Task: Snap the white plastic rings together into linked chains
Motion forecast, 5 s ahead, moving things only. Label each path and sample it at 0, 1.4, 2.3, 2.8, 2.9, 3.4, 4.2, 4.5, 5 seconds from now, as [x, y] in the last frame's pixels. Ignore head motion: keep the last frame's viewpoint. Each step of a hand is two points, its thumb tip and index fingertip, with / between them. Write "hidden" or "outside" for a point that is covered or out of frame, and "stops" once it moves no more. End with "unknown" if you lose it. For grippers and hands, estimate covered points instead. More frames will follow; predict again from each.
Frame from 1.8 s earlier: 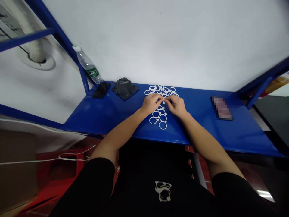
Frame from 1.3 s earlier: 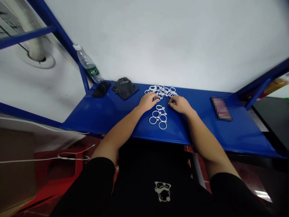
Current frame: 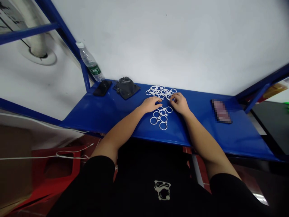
white plastic ring: [170, 97] [165, 100] [165, 103] [165, 109] [165, 110] hidden hidden hidden hidden
white plastic ring: [177, 97] [177, 97] [177, 98] [175, 100] [175, 102] [169, 103] [165, 104] [164, 104] [163, 108]
left hand: [161, 105]/[162, 102] [164, 102]/[164, 100] [166, 104]/[166, 104] [167, 107]/[167, 108] [165, 106]/[166, 107] [164, 105]/[166, 103] [165, 101]/[163, 102] [165, 101]/[162, 103] [165, 105]/[166, 105]
right hand: [171, 101]/[169, 100] [166, 102]/[165, 101] [179, 96]/[178, 94] [175, 99]/[176, 96] [177, 99]/[175, 98] [170, 101]/[167, 100] [166, 101]/[164, 103] [165, 102]/[164, 104] [170, 101]/[167, 99]

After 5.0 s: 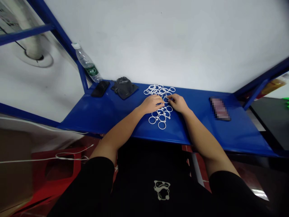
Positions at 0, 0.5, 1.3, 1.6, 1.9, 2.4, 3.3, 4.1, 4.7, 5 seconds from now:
white plastic ring: hidden hidden hidden hidden hidden hidden [169, 94] [167, 95] [163, 100] [163, 101]
left hand: [164, 104]/[164, 104] [161, 102]/[162, 102] [160, 100]/[163, 97] [160, 98]/[162, 94] [161, 99]/[161, 99] [162, 99]/[161, 101] [165, 110]/[166, 106] [161, 103]/[162, 99] [162, 99]/[163, 98] [162, 100]/[163, 100]
right hand: [169, 100]/[166, 97] [166, 102]/[163, 99] [162, 101]/[159, 100] [164, 100]/[163, 92] [163, 100]/[160, 97] [163, 99]/[163, 100] [168, 99]/[168, 93] [167, 96]/[166, 97] [163, 99]/[162, 100] [162, 100]/[163, 102]

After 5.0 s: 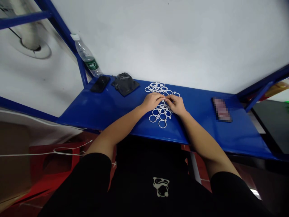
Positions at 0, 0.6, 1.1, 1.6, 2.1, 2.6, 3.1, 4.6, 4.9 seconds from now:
white plastic ring: [177, 95] [176, 96] [167, 95] [164, 98] [164, 100] [166, 103] [166, 103] hidden hidden
white plastic ring: [169, 92] [169, 92] [169, 92] [169, 92] [169, 92] [169, 93] [171, 95] [170, 102] hidden
left hand: [164, 98]/[165, 99] [166, 104]/[167, 105] [163, 97]/[165, 94] [163, 98]/[163, 98] [163, 98]/[163, 100] [158, 98]/[159, 96] [161, 101]/[163, 100] [160, 98]/[161, 97] [157, 98]/[159, 93]
right hand: [164, 99]/[164, 101] [175, 97]/[174, 93] [169, 97]/[166, 90] [165, 99]/[162, 98] [165, 98]/[163, 99] [167, 98]/[163, 96] [172, 99]/[166, 97] [168, 97]/[165, 96] [168, 99]/[168, 100]

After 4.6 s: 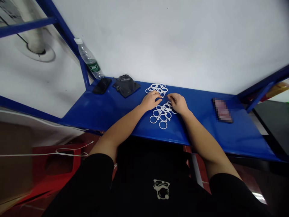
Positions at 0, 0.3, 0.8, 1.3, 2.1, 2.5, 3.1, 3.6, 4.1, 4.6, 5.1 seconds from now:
white plastic ring: hidden [157, 95] [157, 96] [161, 102] [164, 102] hidden hidden hidden hidden hidden hidden
white plastic ring: hidden hidden hidden hidden hidden hidden [160, 95] [162, 95] [164, 99] [164, 100] [160, 104]
left hand: [160, 99]/[161, 98] [158, 99]/[159, 94] [158, 100]/[158, 96] [161, 102]/[162, 101] [163, 101]/[162, 103] [160, 99]/[160, 98] [158, 98]/[162, 92] [159, 98]/[164, 86] [163, 98]/[165, 97] [164, 98]/[165, 98] [153, 92]/[154, 91]
right hand: [168, 98]/[165, 97] [168, 100]/[168, 101] [167, 101]/[160, 97] [165, 103]/[162, 102] [164, 100]/[162, 102] [164, 100]/[161, 100] [164, 100]/[162, 96] [164, 100]/[161, 100] [164, 99]/[164, 99] [164, 99]/[164, 100] [163, 103]/[159, 100]

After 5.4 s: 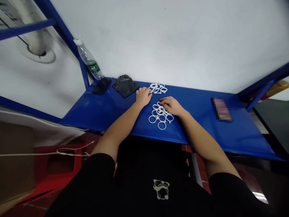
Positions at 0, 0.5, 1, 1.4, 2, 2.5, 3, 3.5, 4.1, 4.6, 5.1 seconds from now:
white plastic ring: [149, 91] [151, 93] [152, 93] [153, 90] [162, 95] [163, 99] [164, 102] [164, 101] [169, 101] hidden hidden
left hand: [152, 94]/[152, 92] [152, 94]/[151, 95] [152, 94]/[152, 92] [153, 91]/[154, 87] [162, 97]/[160, 98] [162, 98]/[162, 99] [162, 98]/[162, 100] [162, 98]/[161, 100] [151, 93]/[150, 91] [151, 95]/[151, 95] [152, 95]/[154, 93]
right hand: [163, 105]/[158, 105] [162, 104]/[159, 104] [162, 104]/[159, 104] [162, 104]/[159, 104] [164, 99]/[162, 95] [164, 99]/[162, 99] [164, 100]/[163, 102] [165, 100]/[164, 102] [168, 99]/[168, 100] [165, 102]/[164, 103] [165, 101]/[163, 101]

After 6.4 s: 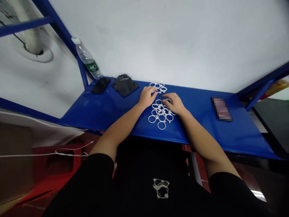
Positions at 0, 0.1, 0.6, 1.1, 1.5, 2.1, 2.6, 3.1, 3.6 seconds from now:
white plastic ring: [154, 92] [153, 91] [152, 93] [161, 95] [162, 99] [162, 100] [163, 100] hidden hidden
white plastic ring: hidden hidden hidden hidden [151, 92] [151, 92] [152, 91] [153, 95] [162, 98]
left hand: [156, 93]/[157, 92] [153, 93]/[155, 90] [152, 95]/[152, 95] [163, 99]/[164, 90] [163, 97]/[164, 97] [162, 97]/[165, 99] [153, 93]/[156, 92] [154, 95]/[155, 96] [162, 98]/[163, 97]

